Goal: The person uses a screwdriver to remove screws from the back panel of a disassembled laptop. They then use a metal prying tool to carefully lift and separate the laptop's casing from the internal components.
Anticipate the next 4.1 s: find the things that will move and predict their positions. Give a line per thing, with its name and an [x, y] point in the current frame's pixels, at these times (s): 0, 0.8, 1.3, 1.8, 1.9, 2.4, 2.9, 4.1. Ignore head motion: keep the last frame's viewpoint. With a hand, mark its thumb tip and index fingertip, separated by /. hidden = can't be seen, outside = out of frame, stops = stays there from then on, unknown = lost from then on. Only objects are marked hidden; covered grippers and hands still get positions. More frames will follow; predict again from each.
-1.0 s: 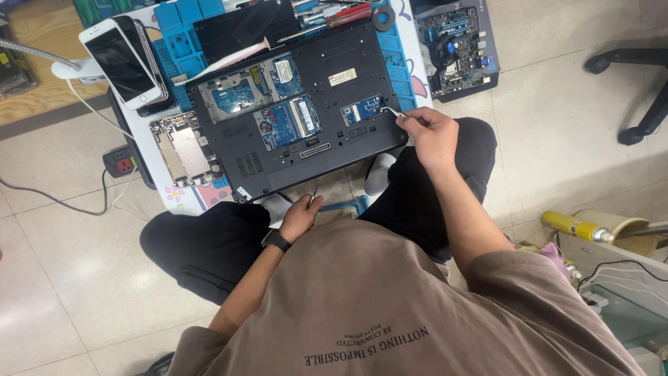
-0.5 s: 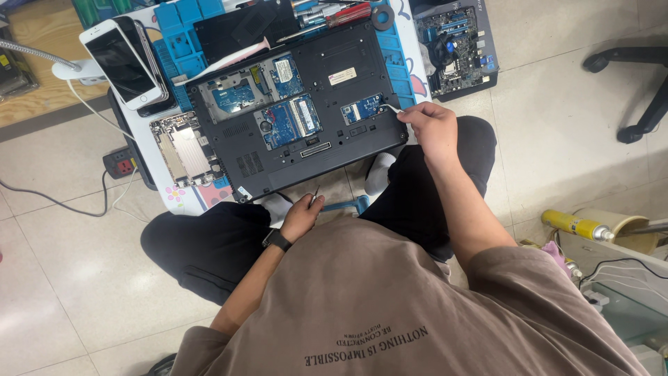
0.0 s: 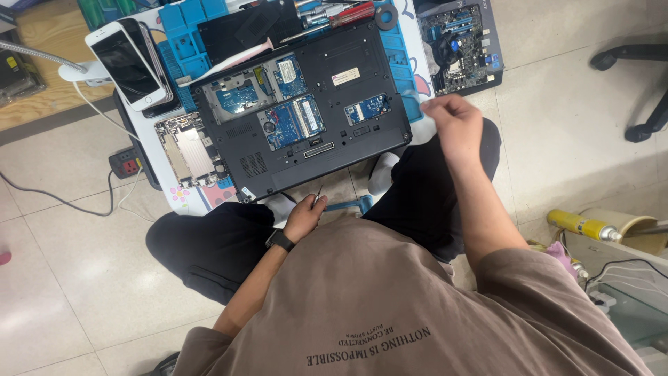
small thin screwdriver: [317, 196] [319, 194] [321, 195] [320, 195] [321, 194] [320, 195] [322, 194] [336, 198]
left hand: [324, 199]/[323, 210] [326, 196]/[324, 209] [326, 196]/[325, 208] [326, 196]/[325, 208] [327, 197]/[325, 209] [326, 196]/[325, 208] [327, 196]/[325, 208] [339, 202]/[336, 208]
right hand: [426, 106]/[426, 104] [416, 100]/[419, 94] [417, 105]/[416, 98] [418, 102]/[419, 94] [416, 105]/[416, 97] [419, 98]/[420, 93] [418, 96]/[420, 93] [420, 94]/[422, 85]

